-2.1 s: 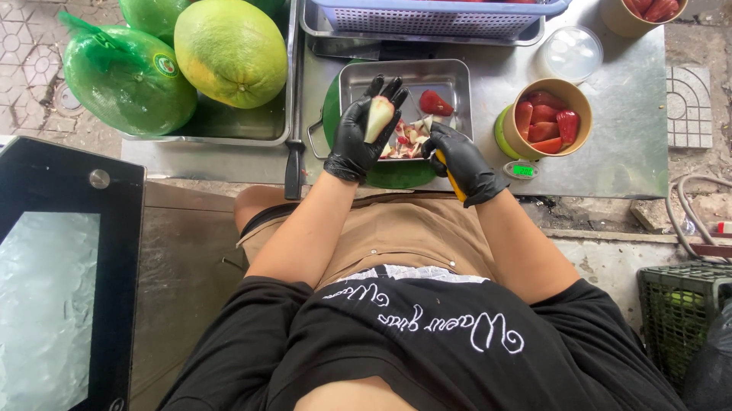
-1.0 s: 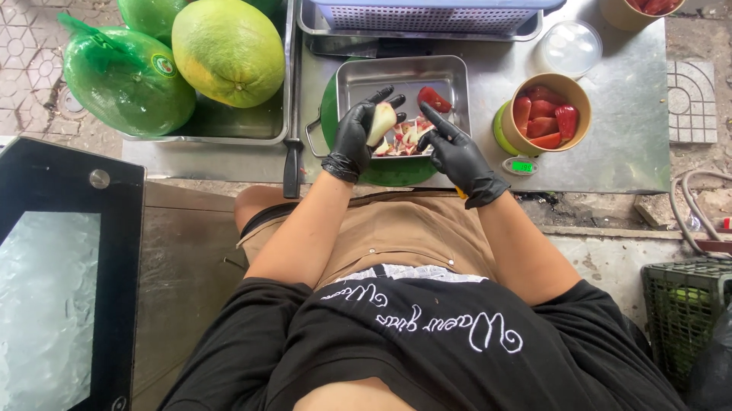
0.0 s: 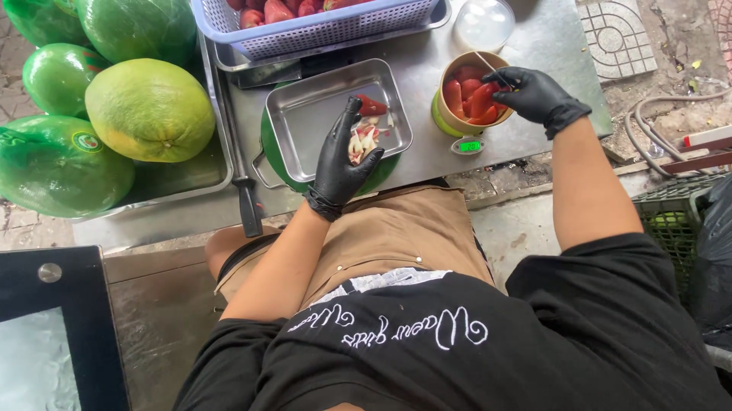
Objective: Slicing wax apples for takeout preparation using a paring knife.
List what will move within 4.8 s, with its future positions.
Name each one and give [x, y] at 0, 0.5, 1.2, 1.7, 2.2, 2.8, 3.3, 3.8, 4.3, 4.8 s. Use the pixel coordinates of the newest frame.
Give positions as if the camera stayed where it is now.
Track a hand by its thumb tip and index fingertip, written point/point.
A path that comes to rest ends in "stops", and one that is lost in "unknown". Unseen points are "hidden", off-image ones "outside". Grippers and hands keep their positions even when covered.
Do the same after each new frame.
yellow-handled paring knife: [496, 74] [473, 79] [423, 136] [391, 106] [391, 114] [372, 116] [352, 137] [350, 136] [363, 137] [394, 132]
wax apple wedge: [484, 97] [474, 102] [470, 108] stops
wax apple wedge: [372, 106] [372, 106] [382, 115] [378, 115] [336, 118] [333, 119] [326, 126] [331, 127] [340, 136] [344, 133]
left hand: [380, 153]/[355, 95] [367, 141]/[350, 98] [373, 100]/[365, 110] [364, 103]/[374, 111] [314, 111]/[327, 108] [319, 115]/[323, 101] [312, 113]/[333, 99] [317, 117]/[341, 102] [320, 124]/[340, 115] [354, 142]/[338, 104]
right hand: [492, 97]/[485, 80] [473, 106]/[480, 86] [416, 148]/[423, 112] [373, 123]/[384, 101] [374, 126]/[376, 106] [352, 125]/[344, 107] [360, 141]/[353, 109] [354, 144]/[343, 112] [356, 123]/[344, 112] [379, 117]/[374, 108]

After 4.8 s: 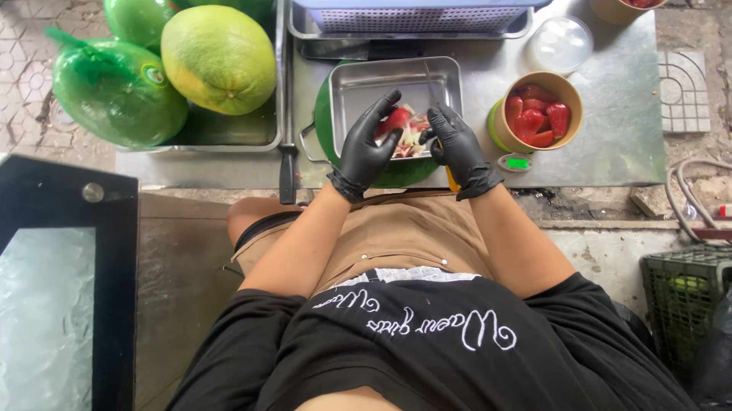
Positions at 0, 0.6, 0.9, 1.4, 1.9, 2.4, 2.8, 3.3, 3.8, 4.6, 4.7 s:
yellow-handled paring knife: [440, 131] [487, 101] [509, 86] [508, 82] [498, 149] [503, 156] [513, 169] [530, 128] [463, 131] [422, 144] [418, 152]
wax apple wedge: [393, 122] [526, 97] [515, 113] hidden hidden hidden hidden hidden hidden hidden hidden
red wax apple: hidden hidden hidden hidden hidden hidden outside outside [429, 117] [366, 139] [366, 130]
left hand: [401, 133]/[395, 92] [409, 149]/[404, 92] [414, 150]/[411, 99] [375, 106]/[375, 83] [435, 79]/[440, 61] outside outside outside [440, 146]/[437, 101] [353, 155]/[370, 116] [348, 136]/[366, 110]
right hand: [430, 113]/[426, 104] [534, 93]/[532, 78] [505, 108]/[506, 93] [502, 105]/[517, 74] [483, 162]/[481, 140] [486, 165]/[486, 139] [503, 180]/[510, 153] [529, 143]/[525, 117] [466, 144]/[467, 102] [424, 150]/[431, 120] [422, 157]/[430, 126]

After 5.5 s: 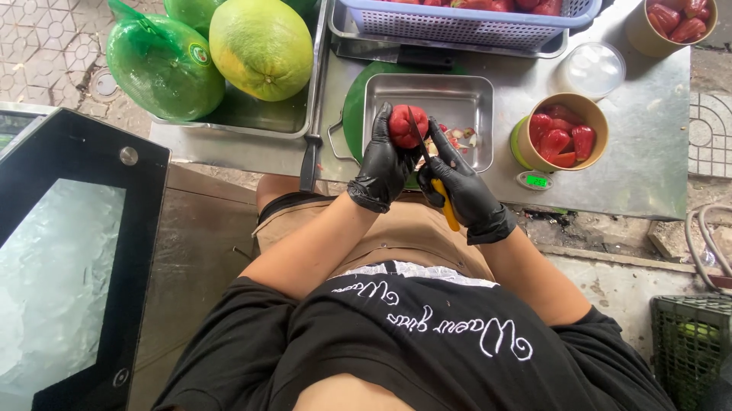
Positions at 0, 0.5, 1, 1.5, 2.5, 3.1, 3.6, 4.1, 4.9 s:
yellow-handled paring knife: [432, 171] [430, 169] [441, 155] [451, 143] [420, 167] [427, 159] [435, 153] [421, 154] [440, 135]
red wax apple: [407, 126] [414, 124] [412, 136] [383, 134] [394, 125] [415, 122] [432, 112] [398, 121] [404, 149]
left hand: [383, 107]/[411, 111] [399, 113]/[409, 122] [419, 128]/[419, 115] [344, 109]/[385, 114] [371, 89]/[399, 95] [391, 107]/[413, 94] [401, 122]/[411, 102] [383, 115]/[400, 106] [398, 134]/[414, 136]
right hand: [432, 159]/[429, 122] [425, 150]/[428, 118] [422, 153]/[424, 127] [457, 120]/[446, 132] [420, 167]/[413, 138] [420, 149]/[433, 106] [446, 135]/[430, 152] [426, 166]/[428, 129] [432, 140]/[429, 119]

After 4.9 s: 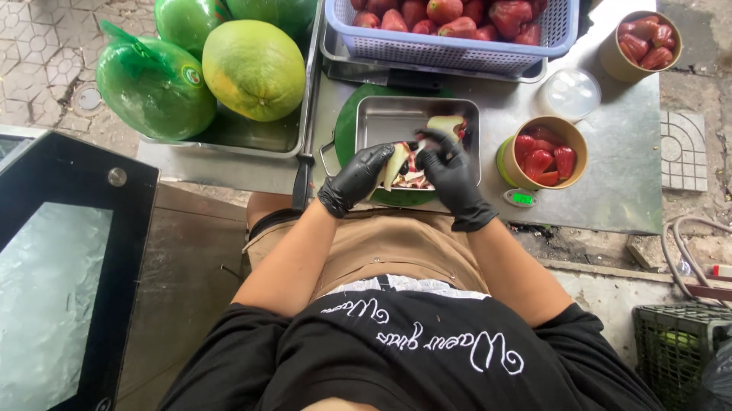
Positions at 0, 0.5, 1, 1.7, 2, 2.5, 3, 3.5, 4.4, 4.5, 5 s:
yellow-handled paring knife: [430, 151] [438, 142] [430, 149] [417, 161] [411, 167] [405, 143] [440, 167] [456, 154] [561, 117] [576, 130] [566, 147]
red wax apple: [395, 164] [393, 162] [373, 172] [388, 150] [394, 151] [393, 157] [393, 146] [419, 150] [553, 148] [551, 148] [544, 156]
wax apple wedge: hidden [404, 157] [522, 127] [542, 127] stops
left hand: [389, 150]/[405, 151] [408, 171]/[402, 125] [380, 163]/[386, 133] [377, 131]/[398, 120] [409, 155]/[410, 123] [378, 141]/[398, 133] [401, 151]/[392, 115] [424, 179]/[421, 115] [395, 156]/[395, 121] [394, 157]/[394, 123] [403, 164]/[403, 132]
right hand: [422, 156]/[419, 135] [439, 165]/[432, 138] [532, 126]/[533, 126] [495, 138]/[501, 115] [412, 177]/[413, 140] [410, 157]/[407, 134] [437, 153]/[436, 125] [434, 153]/[433, 131] [557, 137]/[556, 125] [559, 140]/[560, 131] [546, 159]/[559, 154]

